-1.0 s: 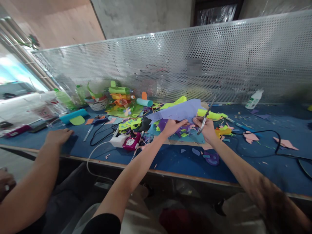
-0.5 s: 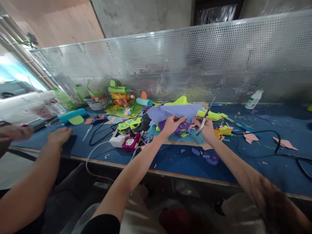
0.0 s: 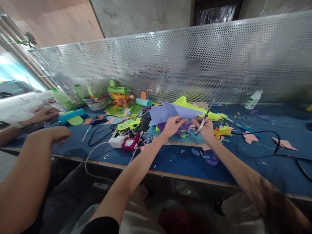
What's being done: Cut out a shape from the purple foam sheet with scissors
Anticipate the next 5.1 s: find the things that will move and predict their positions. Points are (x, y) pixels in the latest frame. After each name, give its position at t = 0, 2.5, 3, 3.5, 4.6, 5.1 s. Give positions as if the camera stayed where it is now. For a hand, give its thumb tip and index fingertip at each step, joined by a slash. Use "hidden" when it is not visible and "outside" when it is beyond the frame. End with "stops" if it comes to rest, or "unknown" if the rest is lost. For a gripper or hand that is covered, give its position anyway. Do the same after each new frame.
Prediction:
large light purple foam sheet: (173, 113) (167, 109) (167, 109) (168, 109) (166, 116) (174, 117)
left hand: (187, 120)/(181, 125) (178, 112)/(176, 108) (179, 113)/(175, 108) (180, 114)/(177, 106) (173, 110)/(172, 112) (178, 113)/(177, 114)

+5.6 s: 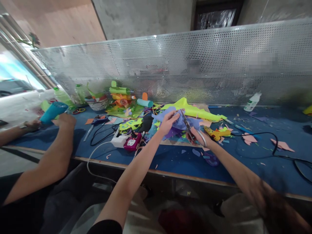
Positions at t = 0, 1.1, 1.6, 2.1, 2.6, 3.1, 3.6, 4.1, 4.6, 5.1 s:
metal scissors: (190, 127) hidden (191, 127) (198, 119) (208, 118) (215, 118) (205, 115) (203, 119) (209, 115) (199, 121)
large light purple foam sheet: hidden (176, 117) (176, 117) (174, 116) (172, 114) (145, 101) (120, 129) stops
small light purple foam piece: hidden hidden hidden (186, 127) (174, 116) (165, 109) (182, 116) (189, 123) (188, 121) (190, 123)

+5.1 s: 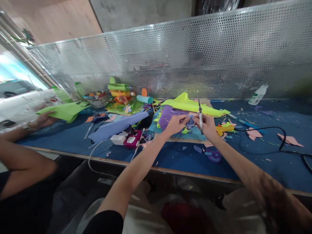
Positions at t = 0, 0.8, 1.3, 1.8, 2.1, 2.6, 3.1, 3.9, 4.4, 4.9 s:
metal scissors: (200, 116) (201, 115) (198, 117) (193, 121) (193, 123) (190, 122) (193, 117) (203, 114) (197, 120) (194, 123)
small light purple foam piece: (191, 118) (190, 118) (188, 120) (186, 118) (184, 117) (185, 117) (186, 116) (187, 118) (183, 114) (182, 114)
left hand: (191, 118)/(188, 124) (192, 121)/(192, 119) (192, 120)/(190, 122) unknown
right hand: (193, 118)/(194, 120) (193, 117)/(194, 121) (192, 119)/(194, 121) (188, 127)/(193, 130) (191, 129)/(195, 132) (190, 127)/(192, 135) (188, 122)/(194, 131) (193, 118)/(196, 118) (190, 125)/(195, 126) (190, 128)/(193, 130)

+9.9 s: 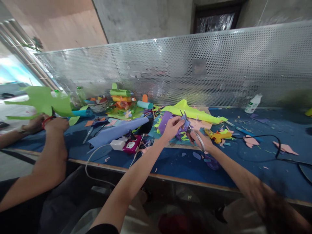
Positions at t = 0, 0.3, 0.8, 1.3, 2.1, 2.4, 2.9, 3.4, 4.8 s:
small light purple foam piece: (185, 124) (185, 124) (184, 123) (182, 121) (181, 118) (183, 120) (183, 121) (182, 121) (183, 123)
right hand: (191, 132)/(192, 139) (191, 132)/(193, 140) (191, 133)/(195, 139) (187, 131)/(198, 137) (188, 131)/(192, 137) (188, 131)/(194, 138) (189, 130)/(194, 139) (189, 130)/(197, 139) (192, 134)/(199, 138)

